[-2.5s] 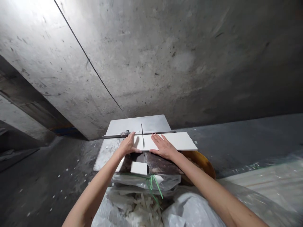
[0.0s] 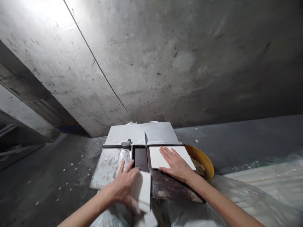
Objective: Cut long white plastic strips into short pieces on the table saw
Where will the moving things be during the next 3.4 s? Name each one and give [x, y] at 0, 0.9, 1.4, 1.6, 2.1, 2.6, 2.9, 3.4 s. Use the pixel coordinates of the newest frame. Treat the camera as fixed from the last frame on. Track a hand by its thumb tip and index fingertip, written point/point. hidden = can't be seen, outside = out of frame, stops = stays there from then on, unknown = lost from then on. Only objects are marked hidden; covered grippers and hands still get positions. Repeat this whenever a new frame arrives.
wide white plastic board: [170, 158] [150, 147] [150, 141] [154, 153] [141, 155] [143, 155] [143, 143] [143, 143]
dark brown sliding saw table: [163, 178] [159, 163] [159, 158] [161, 172] [162, 172] [163, 171] [160, 157] [161, 157]
left hand: [140, 208]/[141, 172] [143, 157]/[138, 135] [144, 152]/[139, 135] [143, 167]/[140, 145] [135, 211]/[134, 176] [142, 166]/[139, 143] [143, 153]/[138, 134] [144, 152]/[139, 137]
right hand: [158, 168]/[158, 150] [152, 154]/[153, 140] [151, 149]/[152, 136] [153, 162]/[154, 145] [137, 165]/[140, 149] [139, 164]/[145, 146] [147, 157]/[155, 141] [148, 155]/[155, 139]

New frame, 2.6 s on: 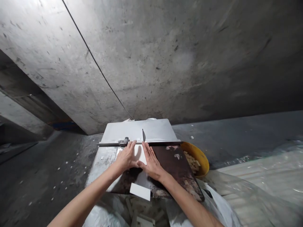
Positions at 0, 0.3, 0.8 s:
wide white plastic board: [141, 154] [141, 141] [141, 141]
dark brown sliding saw table: [162, 170] [159, 155] [160, 156]
left hand: [140, 165]/[137, 141] [141, 151]/[136, 132] [142, 151]/[137, 135]
right hand: [137, 164]/[144, 144] [146, 156]/[154, 139] [146, 154]/[153, 138]

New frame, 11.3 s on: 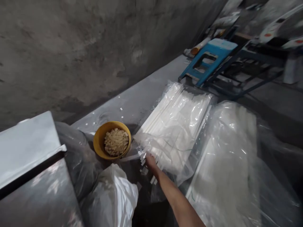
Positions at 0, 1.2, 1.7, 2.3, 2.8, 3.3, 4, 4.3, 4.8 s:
long white plastic strip: hidden [160, 195] outside hidden [67, 163] [61, 149] [64, 152] [58, 155] [63, 150]
dark brown sliding saw table: [38, 202] [38, 202] [38, 202] [38, 202] [38, 202] outside outside outside outside
right hand: [143, 158]/[144, 155] outside unknown

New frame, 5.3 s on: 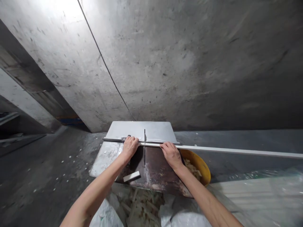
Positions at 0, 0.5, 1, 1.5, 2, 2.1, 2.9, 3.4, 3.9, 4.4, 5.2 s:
long white plastic strip: [215, 149] [219, 157] [210, 155] [212, 155] [218, 148] [218, 151] [212, 156] [222, 156] [221, 149] [229, 156] [233, 155]
dark brown sliding saw table: [156, 168] [156, 176] [156, 176] [156, 176] [156, 166] [156, 169] [156, 177] [157, 175] [156, 167] [157, 177] [157, 177]
short white plastic piece: hidden [137, 156] [140, 162] [142, 168] [142, 168] [142, 168] [142, 168] [142, 168] [142, 168] [142, 168] [152, 174]
short white plastic piece: hidden hidden hidden hidden hidden hidden [140, 159] [148, 165] [148, 165] [148, 165] [149, 168]
short white plastic piece: hidden hidden hidden hidden hidden hidden hidden hidden hidden [142, 156] [147, 163]
left hand: [139, 143]/[137, 144] [139, 180]/[137, 161] [140, 163]/[141, 155] [137, 151]/[137, 146] [139, 142]/[138, 141] [139, 144]/[138, 145] [136, 157]/[138, 157] [138, 149]/[137, 146] [139, 143]/[138, 141] [135, 159]/[142, 157] [142, 172]/[142, 161]
right hand: [162, 146]/[160, 147] [164, 153]/[160, 152] [151, 150]/[149, 151] [148, 150]/[145, 150] [161, 144]/[159, 145] [162, 147]/[160, 148] [148, 149]/[146, 151] [149, 150]/[146, 150] [160, 144]/[158, 144] [166, 153]/[163, 152] [165, 152]/[162, 152]

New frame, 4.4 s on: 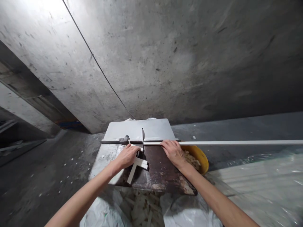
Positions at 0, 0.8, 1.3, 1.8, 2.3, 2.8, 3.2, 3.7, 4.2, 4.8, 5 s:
long white plastic strip: [222, 143] [226, 141] [213, 143] [213, 138] [223, 143] [208, 143] [205, 143] [198, 136] [217, 143] stops
dark brown sliding saw table: [156, 169] [156, 169] [156, 169] [154, 161] [156, 168] [156, 168] [155, 168] [155, 159] [157, 167] stops
short white plastic piece: [141, 165] [149, 164] [162, 177] stops
short white plastic piece: [141, 161] [145, 159] [154, 170] stops
short white plastic piece: [139, 149] [144, 155] [153, 166] stops
short white plastic piece: hidden hidden hidden hidden [140, 143] [145, 157] stops
left hand: [134, 154]/[141, 152] [142, 165]/[142, 156] [132, 150]/[132, 143] [137, 140]/[135, 138] [137, 144]/[137, 145] [134, 149]/[134, 150] [135, 145]/[133, 142] [137, 137]/[135, 138] [139, 155]/[139, 149] stops
right hand: [164, 146]/[160, 145] [163, 145]/[160, 145] [148, 143]/[146, 146] [162, 141]/[160, 141] [166, 145]/[163, 145] [152, 144]/[150, 146] [149, 144]/[147, 145] [160, 138]/[158, 140] [169, 146]/[167, 147] stops

